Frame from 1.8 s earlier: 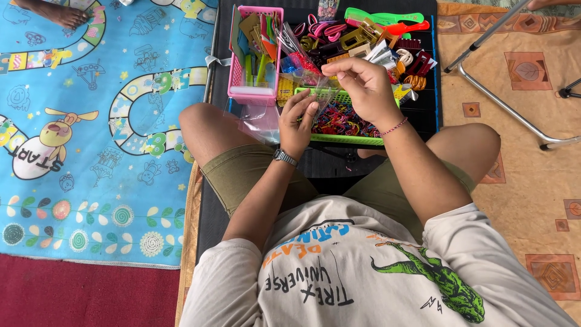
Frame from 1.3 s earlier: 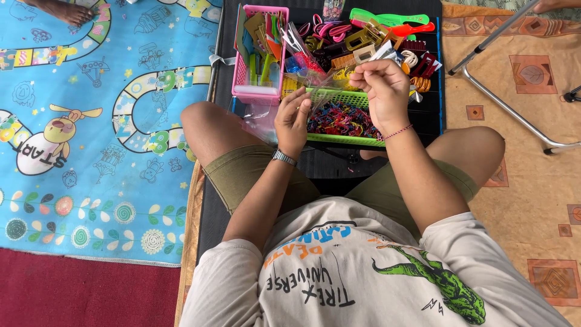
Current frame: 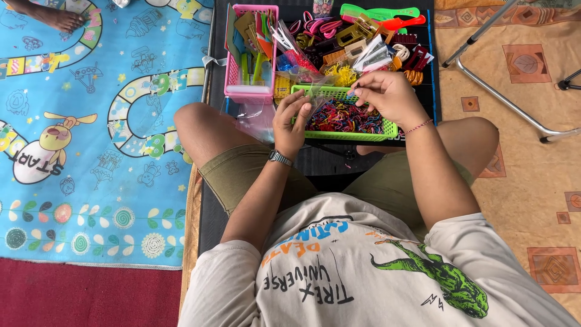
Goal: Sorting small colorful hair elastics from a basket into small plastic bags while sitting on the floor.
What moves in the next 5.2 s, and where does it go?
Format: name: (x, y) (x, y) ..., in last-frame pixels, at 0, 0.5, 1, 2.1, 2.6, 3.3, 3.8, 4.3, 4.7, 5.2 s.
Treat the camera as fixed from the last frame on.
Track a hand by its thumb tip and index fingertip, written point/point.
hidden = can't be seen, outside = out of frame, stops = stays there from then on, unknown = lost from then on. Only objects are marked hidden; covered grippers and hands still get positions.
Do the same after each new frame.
small clear plastic bag: (314, 100) (319, 96) (311, 99) (321, 95) (304, 98) (305, 98) (305, 99) (301, 97) (312, 97) (318, 92)
left hand: (308, 103)/(309, 95) (313, 104)/(314, 95) (301, 99)/(304, 91) (316, 107)/(313, 98) (296, 97)/(298, 89) (295, 98)/(298, 91) (295, 99)/(298, 91) (290, 99)/(294, 91) (303, 101)/(305, 92) (313, 104)/(311, 95)
right hand: (357, 91)/(354, 86) (349, 85)/(341, 81) (358, 115)/(352, 106) (339, 87)/(334, 81) (328, 125)/(321, 115) (329, 110)/(326, 103) (328, 107)/(323, 109) (331, 102)/(325, 101) (361, 89)/(360, 84) (339, 82)/(331, 83)

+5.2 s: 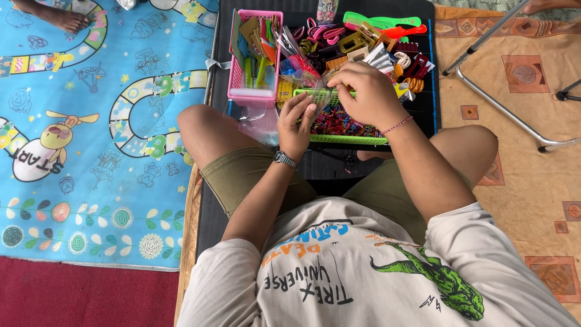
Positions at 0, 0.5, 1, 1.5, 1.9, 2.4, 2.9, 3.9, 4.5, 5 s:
small clear plastic bag: (320, 95) (315, 96) (298, 100) (296, 96) (299, 101) (302, 103) (312, 96) (312, 104) (318, 99) (307, 105)
left hand: (315, 107)/(312, 98) (308, 106)/(306, 98) (289, 102)/(291, 94) (285, 104)/(287, 96) (290, 105)/(292, 98) (291, 106)/(294, 98) (303, 109)/(303, 99) (305, 109)/(305, 100) (309, 111)/(308, 101) (299, 107)/(299, 99)
right hand: (340, 85)/(333, 86) (337, 86)/(333, 83) (341, 92)/(334, 90) (315, 109)/(310, 108) (345, 102)/(342, 96) (353, 98)/(352, 93) (324, 82)/(321, 84) (368, 101)/(364, 94) (335, 86)/(331, 84) (337, 110)/(333, 108)

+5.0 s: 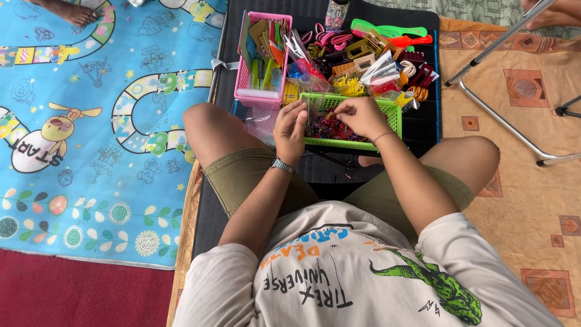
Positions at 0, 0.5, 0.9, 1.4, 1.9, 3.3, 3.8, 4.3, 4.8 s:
small dark hair elastic: hidden (355, 107) (356, 111) (365, 102) hidden hidden hidden hidden hidden
right hand: (341, 116)/(337, 114) (355, 113)/(355, 102) (355, 117)/(357, 99) (363, 104)/(369, 91) (345, 87)/(329, 84) (353, 128)/(351, 119) (337, 127)/(334, 121) (334, 126)/(333, 119) (346, 115)/(346, 108)

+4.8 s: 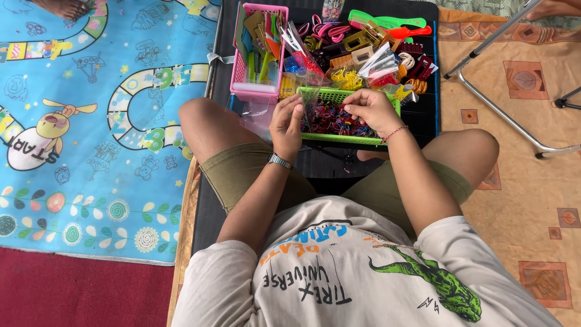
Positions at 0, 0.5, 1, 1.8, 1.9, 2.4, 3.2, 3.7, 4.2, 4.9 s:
small clear plastic bag: (307, 101) (307, 100) (308, 101) (316, 102) (321, 100) (326, 101) (381, 96) (309, 103) (304, 102) (305, 102)
small dark hair elastic: hidden hidden hidden (351, 89) (338, 90) hidden hidden hidden hidden hidden
left hand: (299, 104)/(300, 97) (298, 104)/(300, 97) (299, 105)/(301, 98) (309, 109)/(309, 100) (312, 110)/(312, 101) (315, 113)/(314, 106) (372, 113)/(369, 105) (298, 99)/(304, 93) (292, 100)/(297, 93) (293, 100)/(299, 94)
right hand: (346, 109)/(345, 103) (348, 115)/(345, 106) (324, 122)/(322, 119) (357, 92)/(355, 86) (347, 95)/(345, 88) (349, 88)/(342, 85) (374, 110)/(377, 113) (336, 122)/(334, 113) (331, 122)/(323, 116) (363, 109)/(358, 108)

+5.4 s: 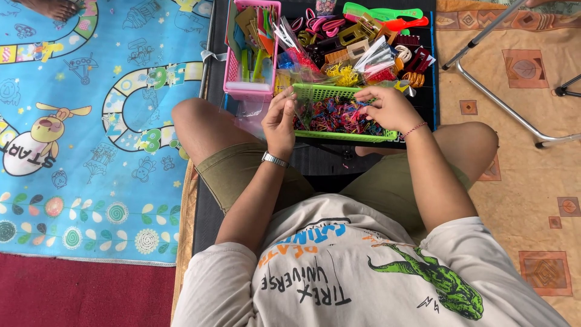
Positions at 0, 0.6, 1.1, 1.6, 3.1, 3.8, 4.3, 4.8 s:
small clear plastic bag: (301, 101) (300, 102) (302, 102) (304, 102) (305, 102) (308, 103) (319, 103) (303, 100)
left hand: (291, 100)/(296, 93) (290, 100)/(295, 94) (292, 101)/(296, 95) (292, 102)/(297, 96) (294, 103)/(298, 97) (296, 102)/(300, 97) (314, 112)/(314, 104) (295, 102)/(295, 94)
right hand: (367, 110)/(355, 97) (356, 100)/(355, 106) (346, 104)/(345, 103) (358, 94)/(356, 93) (362, 98)/(360, 99) (360, 95)/(355, 92) (325, 88)/(322, 83) (334, 109)/(328, 104)

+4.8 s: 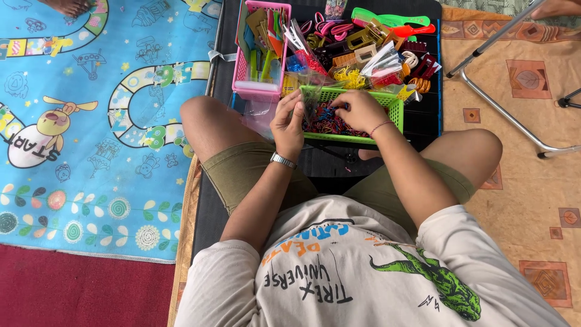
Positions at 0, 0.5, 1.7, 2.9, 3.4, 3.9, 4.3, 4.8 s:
small clear plastic bag: (310, 101) (318, 100) (316, 100) (317, 101) (316, 99) (303, 99) (297, 94) (312, 99)
left hand: (301, 103)/(302, 95) (309, 105)/(311, 96) (308, 104)/(309, 94) (307, 104)/(309, 94) (307, 104)/(308, 95) (293, 99)/(296, 91) (287, 99)/(288, 89) (304, 104)/(305, 95)
right hand: (339, 111)/(334, 106) (354, 104)/(351, 98) (361, 90)/(354, 87) (370, 115)/(361, 111) (341, 117)/(332, 114) (332, 114)/(325, 109) (311, 127)/(312, 119) (368, 118)/(373, 117)

